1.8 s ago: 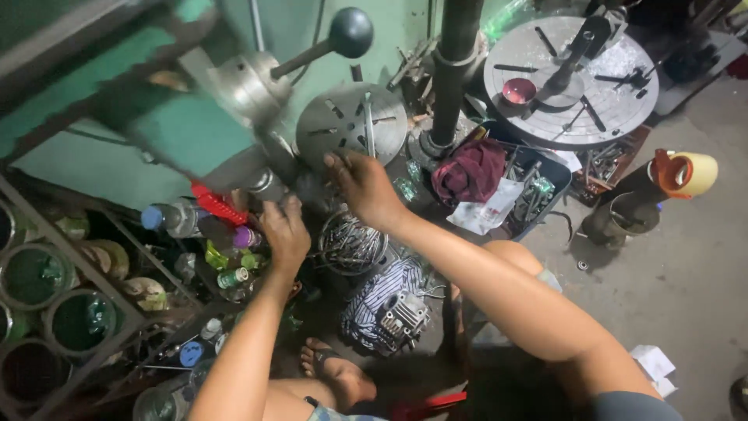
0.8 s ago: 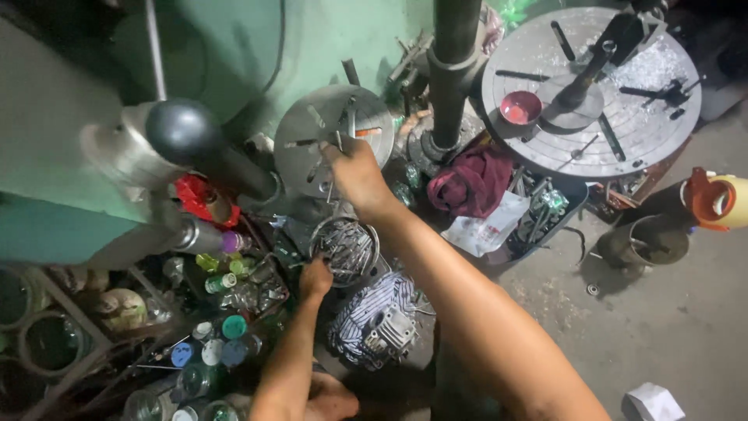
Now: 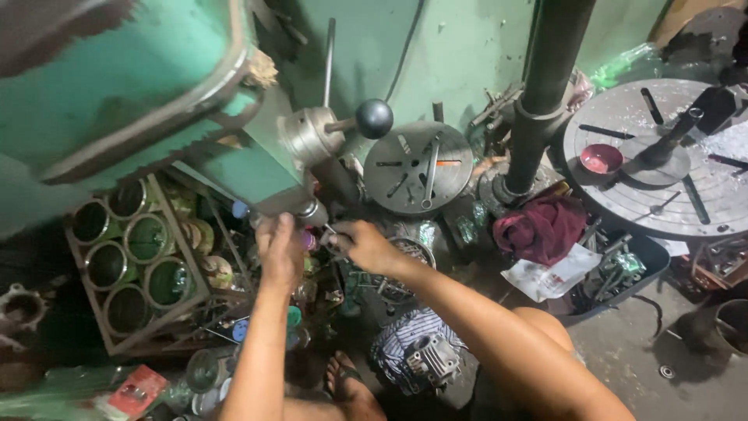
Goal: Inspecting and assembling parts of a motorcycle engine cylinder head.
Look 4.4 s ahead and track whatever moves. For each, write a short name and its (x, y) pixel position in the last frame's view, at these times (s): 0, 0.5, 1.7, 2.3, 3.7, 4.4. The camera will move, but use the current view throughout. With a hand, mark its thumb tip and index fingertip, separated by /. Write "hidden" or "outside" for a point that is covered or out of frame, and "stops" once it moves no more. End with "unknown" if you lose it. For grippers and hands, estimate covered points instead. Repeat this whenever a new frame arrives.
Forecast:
small metal chuck key: (331, 232) (319, 229) (320, 194) (322, 191) (366, 252) (356, 241)
left hand: (288, 217)/(282, 204) (299, 207)/(276, 191) (309, 204)/(269, 183) (309, 206)/(256, 193) (352, 281)/(352, 265) (330, 260)/(338, 255)
right hand: (331, 242)/(325, 237) (321, 231)/(319, 235) (315, 231)/(325, 192) (316, 230)/(330, 188) (360, 264)/(370, 242) (347, 246)/(362, 252)

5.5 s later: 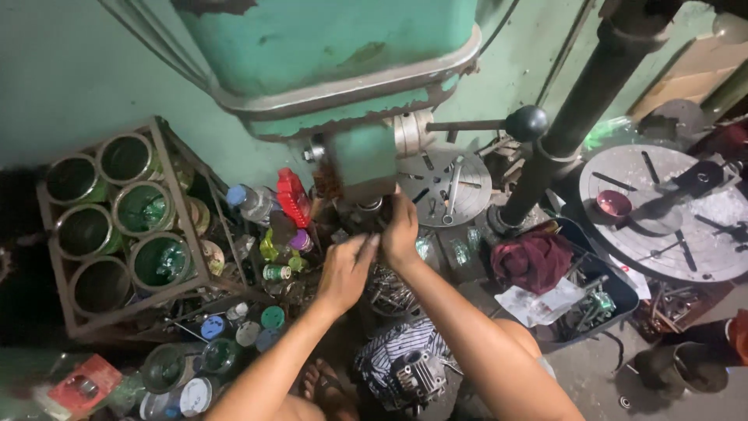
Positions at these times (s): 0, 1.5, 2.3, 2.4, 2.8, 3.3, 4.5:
finned aluminium cylinder head: (418, 377) (418, 377) (418, 377) (418, 377) (423, 362) (419, 367) (393, 314)
small metal chuck key: (395, 193) (413, 201) (431, 204) (446, 205) (463, 189) hidden hidden
left hand: (373, 241)/(376, 261) (374, 238)/(381, 253) (393, 291)/(392, 302) (409, 313)/(402, 321) (426, 377)/(407, 349) (422, 381)/(404, 359) (400, 352)/(402, 344)
right hand: (393, 188)/(371, 196) (396, 198)/(393, 193) (412, 204)/(418, 192) (428, 208)/(436, 198) (439, 212)/(445, 203) (433, 221)/(436, 214) (418, 284)/(410, 296)

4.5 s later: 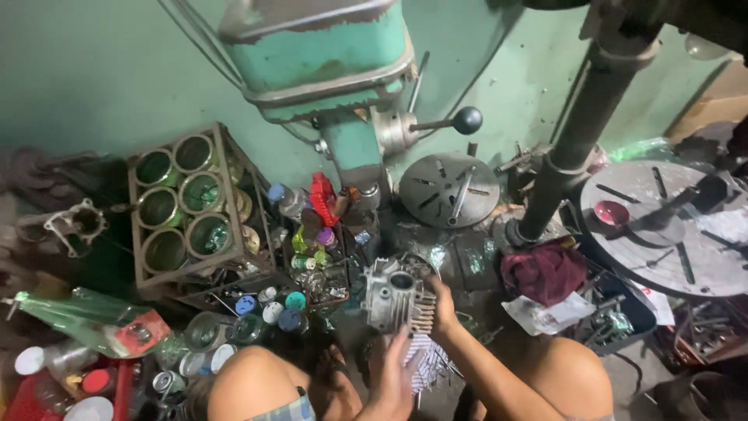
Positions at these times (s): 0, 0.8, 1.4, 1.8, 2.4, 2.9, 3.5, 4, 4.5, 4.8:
finned aluminium cylinder head: (399, 298) (404, 281) (387, 261) (388, 249) (384, 244) (382, 245) (381, 242) (375, 239) (377, 242) (381, 267)
left hand: (402, 332)/(406, 328) (303, 171)/(297, 172) (363, 236)/(368, 249) (360, 225)/(371, 236) (355, 213)/(364, 222) (356, 211)/(366, 221) (355, 210)/(373, 224) (353, 208)/(368, 220) (356, 211)/(372, 225) (366, 232)/(369, 250)
right hand: (430, 277)/(421, 288) (426, 254)/(420, 267) (410, 230)/(411, 250) (413, 214)/(410, 222) (416, 210)/(407, 225) (415, 205)/(408, 224) (395, 221)/(399, 220) (390, 222)/(396, 217) (388, 224)/(398, 222) (394, 250)/(407, 253)

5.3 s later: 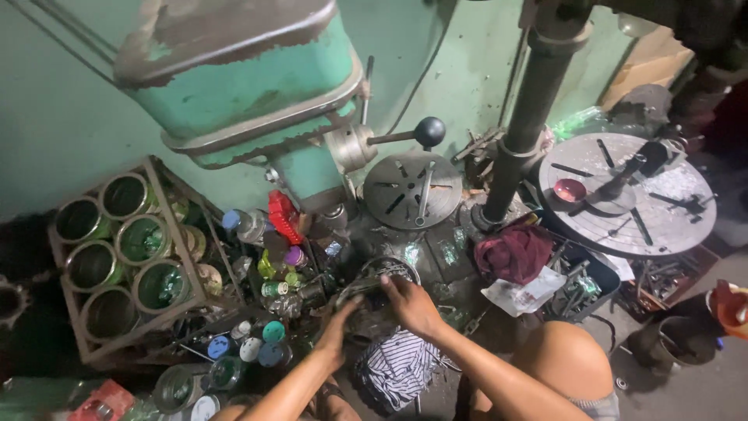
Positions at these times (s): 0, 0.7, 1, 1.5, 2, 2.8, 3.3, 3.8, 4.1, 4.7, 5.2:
finned aluminium cylinder head: (369, 310) (352, 332) (384, 333) (367, 313) (385, 310) (396, 323) (388, 333) (392, 331) (388, 317) (427, 322) (449, 344)
left hand: (357, 303)/(357, 294) (324, 325)/(341, 322) (321, 366)/(333, 359) (320, 386)/(337, 373) (331, 337)/(362, 321) (357, 315)/(382, 306) (360, 326)/(382, 310) (369, 338)/(372, 322) (358, 322)/(377, 298) (410, 330)/(399, 276) (408, 345)/(428, 303)
right hand: (382, 284)/(388, 295) (366, 300)/(366, 300) (423, 221)/(430, 210) (434, 255)/(441, 247) (442, 343)/(432, 333) (441, 352)/(430, 344) (429, 345)/(428, 306) (427, 341)/(434, 288) (420, 326)/(438, 279) (478, 307)/(441, 296) (492, 333)/(450, 303)

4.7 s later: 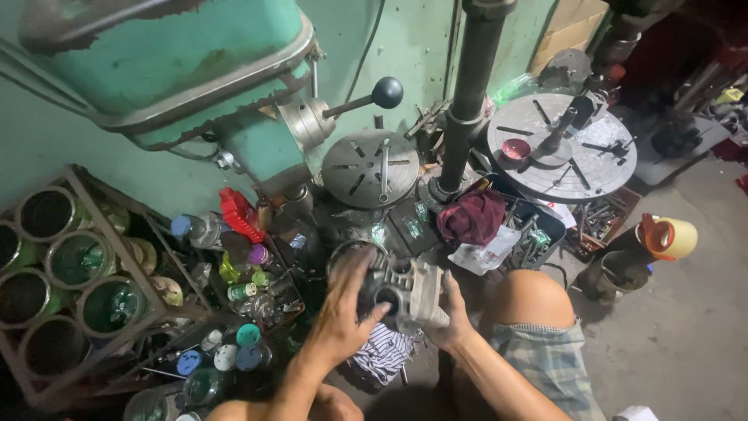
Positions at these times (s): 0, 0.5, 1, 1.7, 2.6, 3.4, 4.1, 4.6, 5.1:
finned aluminium cylinder head: (403, 294) (427, 309) (401, 267) (357, 289) (358, 287) (361, 295) (360, 301) (369, 307) (370, 304)
small thin metal tool: hidden hidden hidden (448, 277) hidden hidden (372, 289) (369, 294) (380, 288)
left hand: (388, 303)/(372, 250) (388, 317)/(402, 272) (389, 297)/(370, 239) (316, 290)/(337, 275) (330, 286)/(337, 275) (335, 281)/(339, 270) (351, 285)/(349, 283) (356, 284)/(350, 287) (359, 287)/(332, 286)
right hand: (449, 273)/(413, 269) (465, 291)/(423, 272) (438, 222)/(402, 235) (425, 288)/(430, 287) (419, 324)/(419, 315) (420, 235)/(420, 233) (383, 299)/(379, 290) stops

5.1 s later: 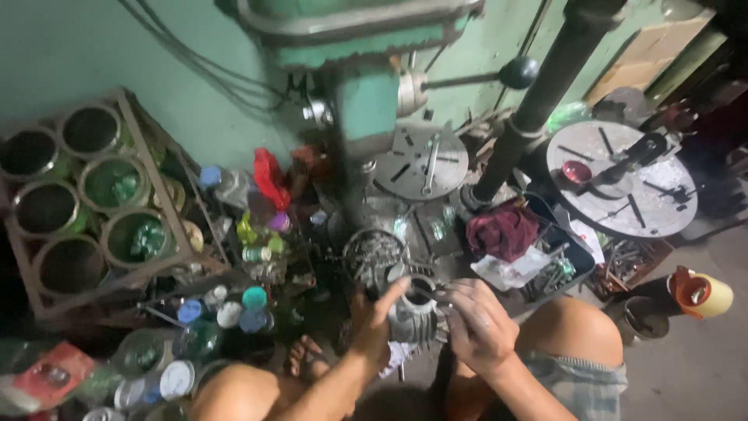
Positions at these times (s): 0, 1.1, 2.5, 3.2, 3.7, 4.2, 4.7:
finned aluminium cylinder head: (409, 308) (411, 310) (389, 297) (358, 245) (365, 234) (365, 234) (372, 234)
left hand: (409, 288)/(364, 280) (405, 293)/(393, 282) (363, 270)/(369, 268) (332, 218)/(330, 223) (339, 211)/(342, 217) (338, 210)/(343, 215) (339, 205)/(345, 215)
right hand: (442, 307)/(439, 292) (445, 308)/(446, 297) (433, 261)/(435, 268) (381, 218)/(382, 227) (392, 201)/(386, 215) (391, 199)/(385, 211) (396, 194)/(391, 215)

